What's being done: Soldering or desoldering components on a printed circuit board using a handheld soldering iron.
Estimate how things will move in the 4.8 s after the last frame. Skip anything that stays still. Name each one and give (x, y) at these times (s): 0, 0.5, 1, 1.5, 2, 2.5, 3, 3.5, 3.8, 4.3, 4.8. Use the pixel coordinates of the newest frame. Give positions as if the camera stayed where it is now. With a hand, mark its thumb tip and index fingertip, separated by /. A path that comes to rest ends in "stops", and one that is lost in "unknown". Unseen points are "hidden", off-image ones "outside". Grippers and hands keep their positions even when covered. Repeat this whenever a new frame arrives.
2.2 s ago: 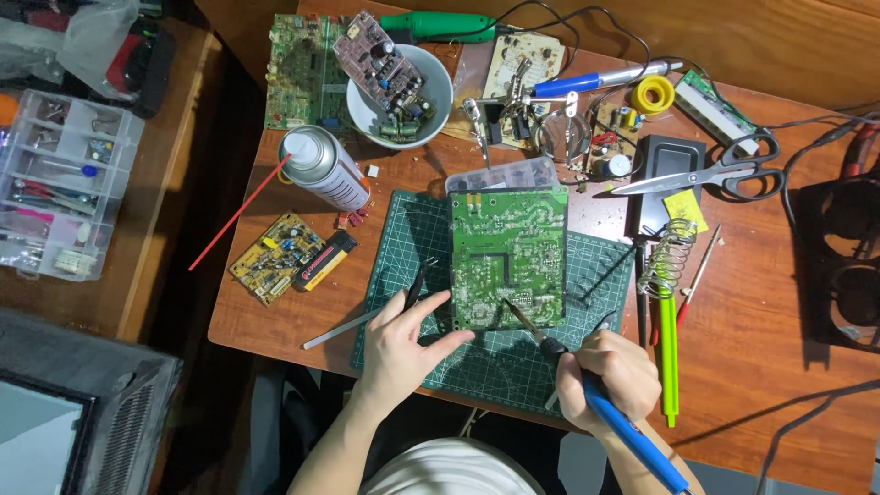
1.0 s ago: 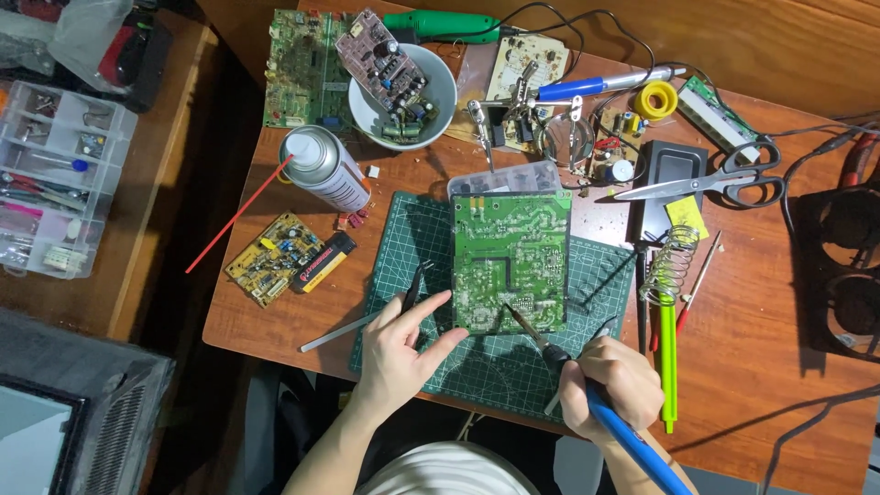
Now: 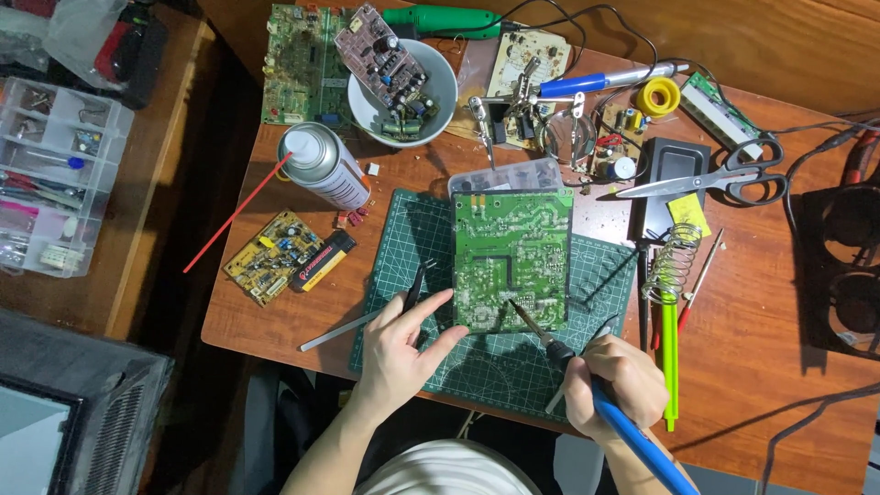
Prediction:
blue-handled soldering iron with black collar: (601, 395) (603, 397) (617, 400) (629, 401) (631, 368) (608, 384) stops
right hand: (577, 356)/(582, 379) (576, 355)/(585, 375) (589, 354)/(594, 376) (607, 362)/(604, 363) (592, 340)/(607, 339) (581, 347)/(588, 375) stops

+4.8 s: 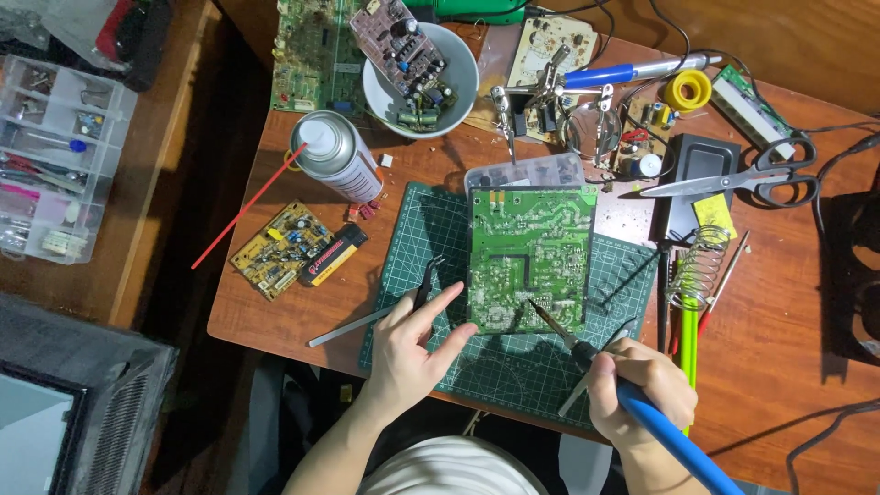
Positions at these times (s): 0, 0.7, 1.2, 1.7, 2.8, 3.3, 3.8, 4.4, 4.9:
right hand: (602, 356)/(608, 385) (598, 356)/(605, 382) (597, 360)/(603, 376) (596, 360)/(600, 378) (594, 357)/(600, 373) (594, 361)/(600, 374) (592, 358)/(600, 373) (589, 357)/(594, 371) (588, 355)/(594, 367)

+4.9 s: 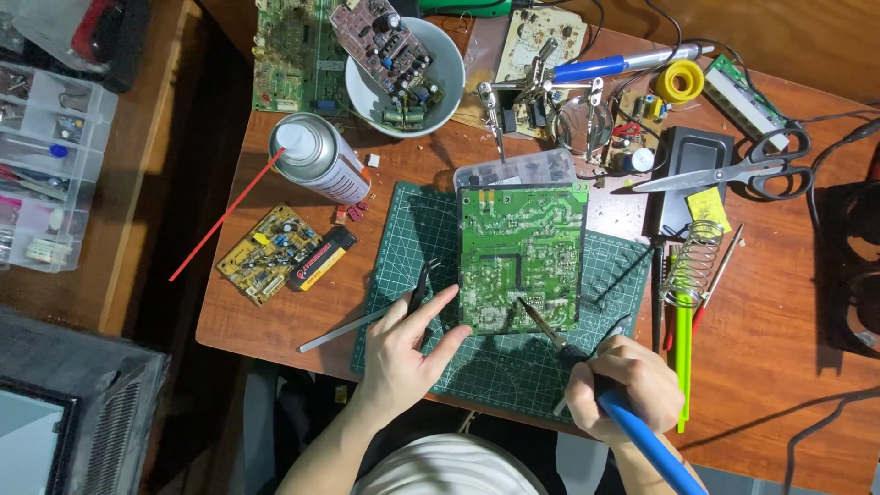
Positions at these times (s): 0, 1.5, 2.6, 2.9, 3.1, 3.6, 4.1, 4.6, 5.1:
blue-handled soldering iron with black collar: (612, 399) (652, 400) (624, 401) (626, 401) (628, 401) (625, 400) (626, 398) (635, 399) (637, 405)
right hand: (581, 357)/(587, 369) (638, 400)/(633, 361) (586, 355)/(599, 374) (586, 356)/(601, 373) (588, 357)/(600, 374) (587, 357)/(601, 373) (587, 356)/(598, 368) (595, 353)/(607, 368) (597, 360)/(610, 375)

